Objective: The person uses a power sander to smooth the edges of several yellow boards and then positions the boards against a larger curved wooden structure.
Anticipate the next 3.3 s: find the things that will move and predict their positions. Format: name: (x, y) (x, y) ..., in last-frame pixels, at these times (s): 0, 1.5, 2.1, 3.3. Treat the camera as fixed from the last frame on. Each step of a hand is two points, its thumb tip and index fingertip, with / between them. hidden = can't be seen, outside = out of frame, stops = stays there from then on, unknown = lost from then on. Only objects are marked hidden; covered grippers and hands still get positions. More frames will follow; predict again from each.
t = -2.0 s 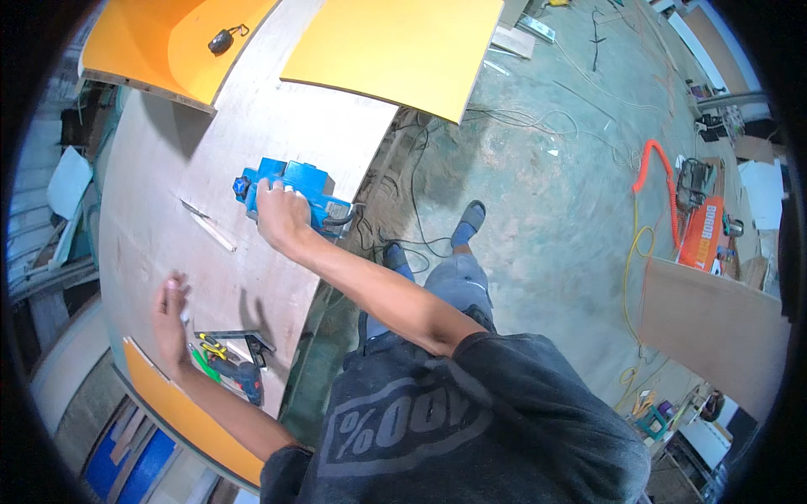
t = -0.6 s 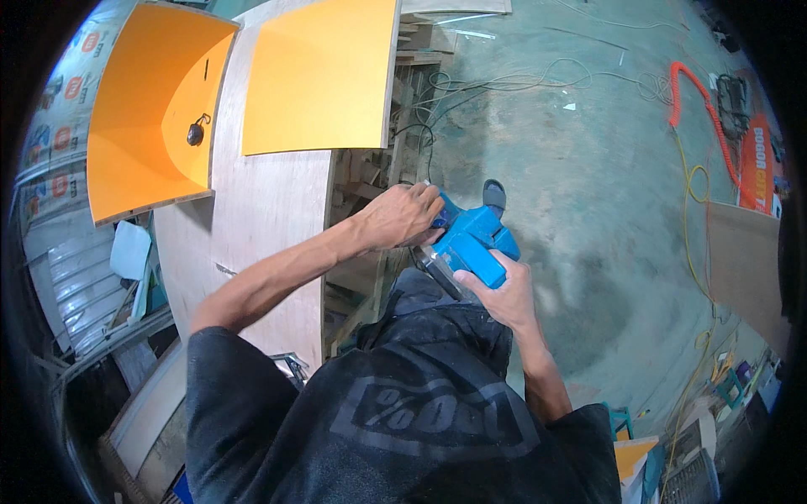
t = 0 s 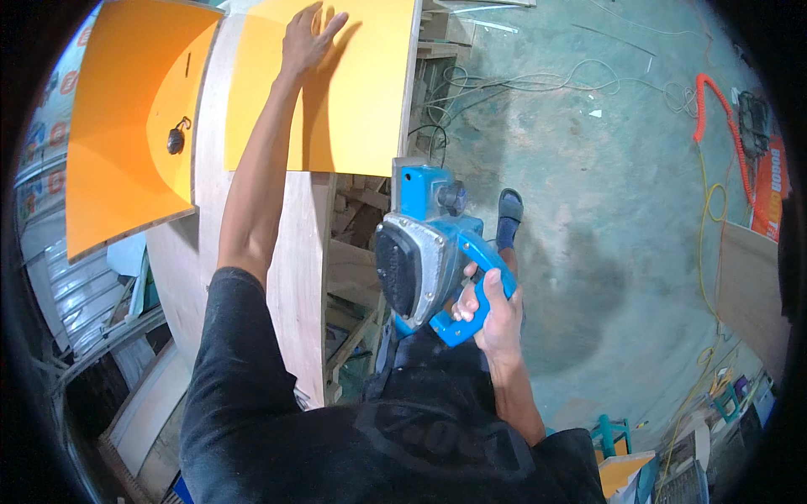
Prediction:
blue electric hand planer: (435, 258) (434, 186) (452, 94) (545, 22)
flat yellow board: (328, 82) (355, 88) (356, 64) (360, 37)
left hand: (343, 16)/(320, 6) outside outside outside
right hand: (491, 267)/(467, 269) (502, 213)/(469, 226) (529, 100)/(495, 120) (601, 17)/(572, 19)

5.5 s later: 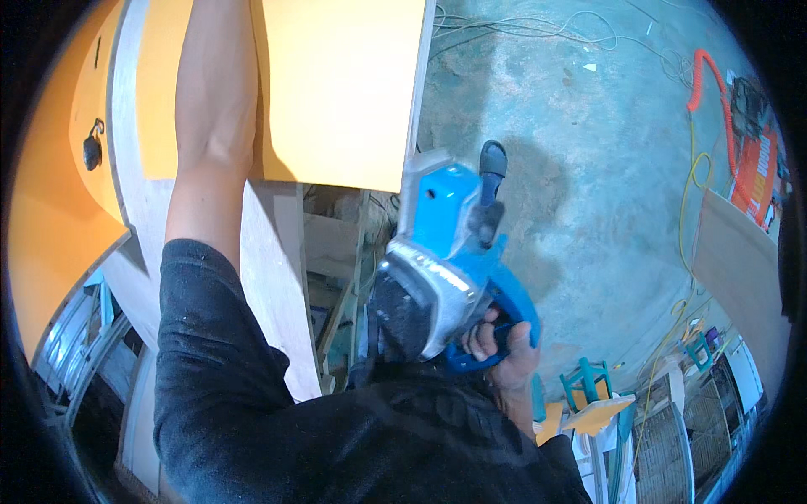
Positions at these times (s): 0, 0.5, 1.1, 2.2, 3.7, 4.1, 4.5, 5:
blue electric hand planer: (444, 271) (436, 262) (443, 222) outside (544, 162) (469, 242) (451, 204) (478, 91)
flat yellow board: (288, 69) (292, 67) (293, 55) outside (297, 64) (295, 71) (294, 47) outside
right hand: (532, 326)/(486, 313) (517, 318)/(481, 315) (533, 267)/(494, 280) (613, 16)/(574, 28) (655, 204)/(600, 199) (570, 293)/(523, 294) (544, 257)/(507, 265) (586, 127)/(544, 154)

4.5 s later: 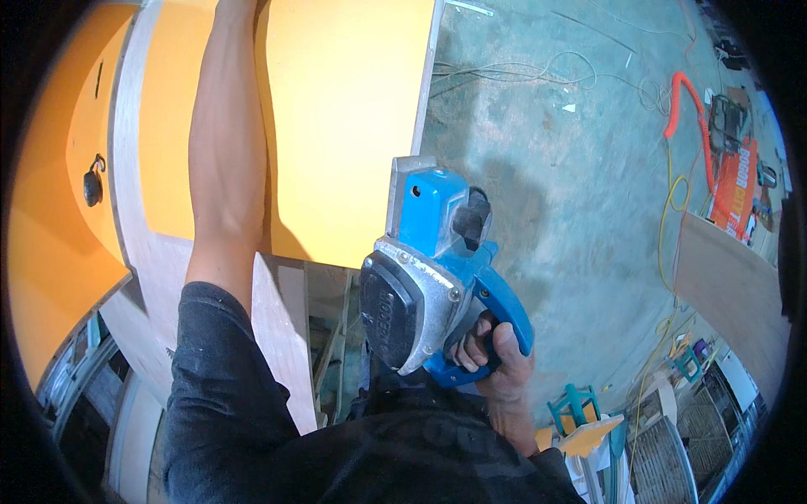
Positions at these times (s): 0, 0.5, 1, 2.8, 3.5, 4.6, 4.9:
blue electric hand planer: (431, 280) (456, 189) (475, 65) (430, 329) (438, 271) (496, 7) outside
flat yellow board: (288, 113) (289, 70) (294, 48) (290, 144) (288, 122) (299, 42) (298, 20)
right hand: (509, 324)/(480, 328) (547, 222)/(510, 243) (583, 92)/(546, 109) (495, 377)/(467, 372) (514, 318)/(484, 324) (597, 16)/(569, 23) outside

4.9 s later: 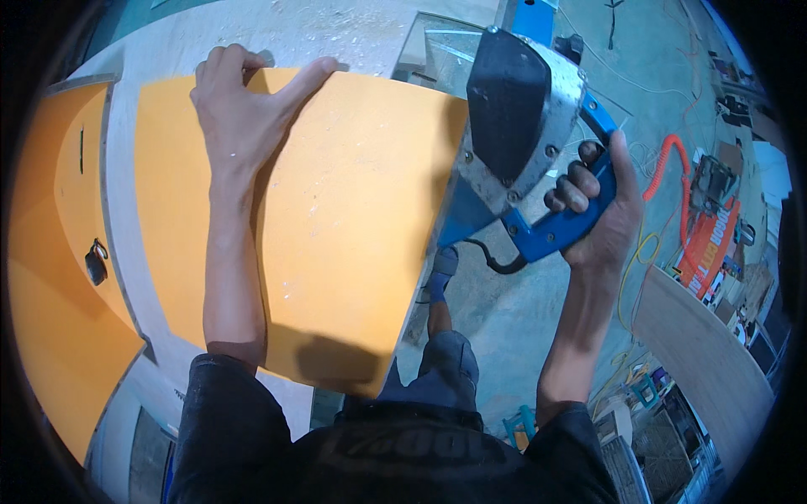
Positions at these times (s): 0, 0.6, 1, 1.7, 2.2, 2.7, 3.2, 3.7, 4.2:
blue electric hand planer: (530, 126) (496, 279) (489, 264) (477, 274) (425, 415) (391, 417) (397, 406) (409, 385) (431, 334)
flat yellow board: (288, 220) (327, 184) (334, 172) (309, 229) (296, 240) (286, 247) (286, 259) (292, 258) (287, 249)
left hand: (323, 72)/(261, 78) (265, 57)/(246, 95) (263, 54)/(247, 91) (269, 37)/(234, 79) unknown
right hand: (623, 146)/(589, 158) (525, 277)/(516, 284) (501, 272)/(495, 282) (485, 290)/(488, 295) (474, 449)/(445, 435) (432, 452)/(416, 440) (438, 438)/(424, 433) (457, 420)/(441, 416) (503, 371)/(475, 373)

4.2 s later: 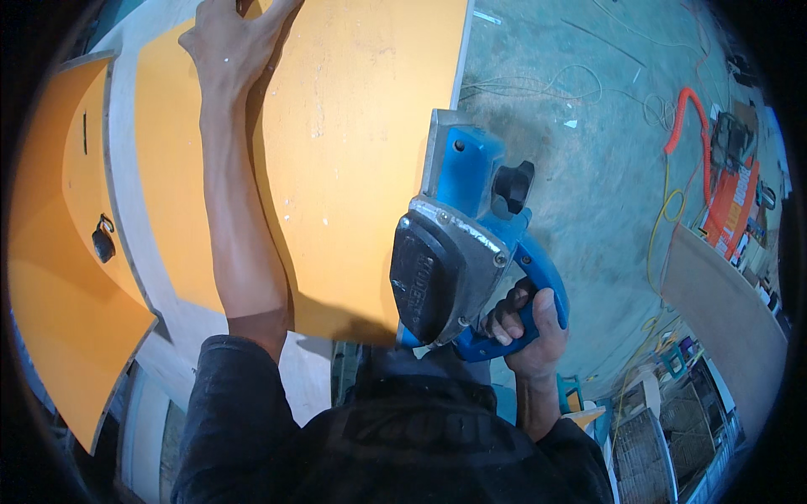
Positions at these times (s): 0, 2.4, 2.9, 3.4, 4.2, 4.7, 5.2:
blue electric hand planer: (464, 246) (428, 363) (440, 360) (425, 367) (474, 328) (442, 336) (460, 314)
flat yellow board: (296, 157) hidden (293, 175) (286, 176) (273, 177) (260, 151) (259, 155)
right hand: (554, 286)/(519, 295) (487, 398)/(456, 389) (498, 391)/(467, 385) (482, 396)/(453, 388) (508, 360)/(491, 350) (469, 386)/(464, 373) (496, 359)/(482, 349)

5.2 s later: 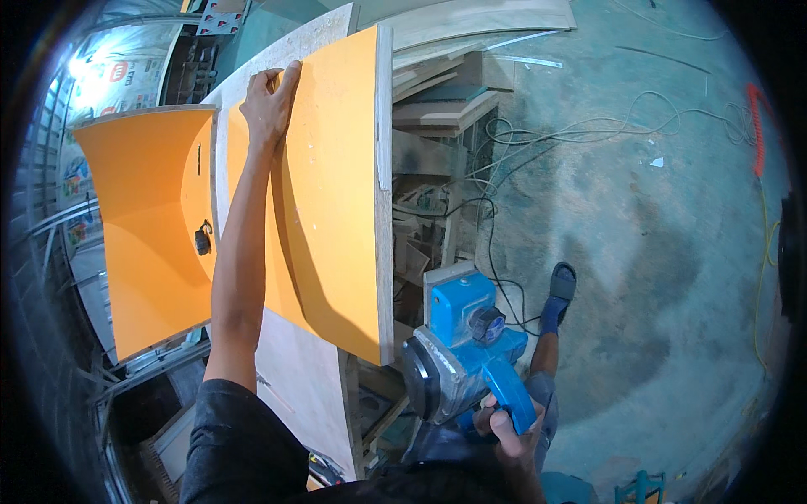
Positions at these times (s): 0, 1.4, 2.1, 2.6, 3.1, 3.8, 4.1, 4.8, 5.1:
blue electric hand planer: (462, 353) (409, 344) (416, 227) (413, 85) (484, 31) (649, 354) (637, 365) (624, 344) (629, 351)
flat yellow board: (309, 195) (323, 206) (321, 191) (310, 186) (315, 186) (315, 191) (310, 192) (309, 202) (309, 202)
left hand: (296, 66)/(281, 77) (300, 63)/(285, 77) (305, 71)/(286, 75) (309, 74)/(293, 78) (306, 74)/(292, 75) (374, 35)/(362, 33) (383, 26)/(370, 31) (387, 183)/(343, 131) unknown
right hand: (492, 412)/(488, 401) (453, 403)/(445, 404) (481, 269)/(469, 281) (504, 59)/(478, 94) (562, 5)/(542, 26) (679, 342)/(669, 351) (660, 355)/(651, 365) (645, 333)/(637, 346) (649, 339)/(642, 351)

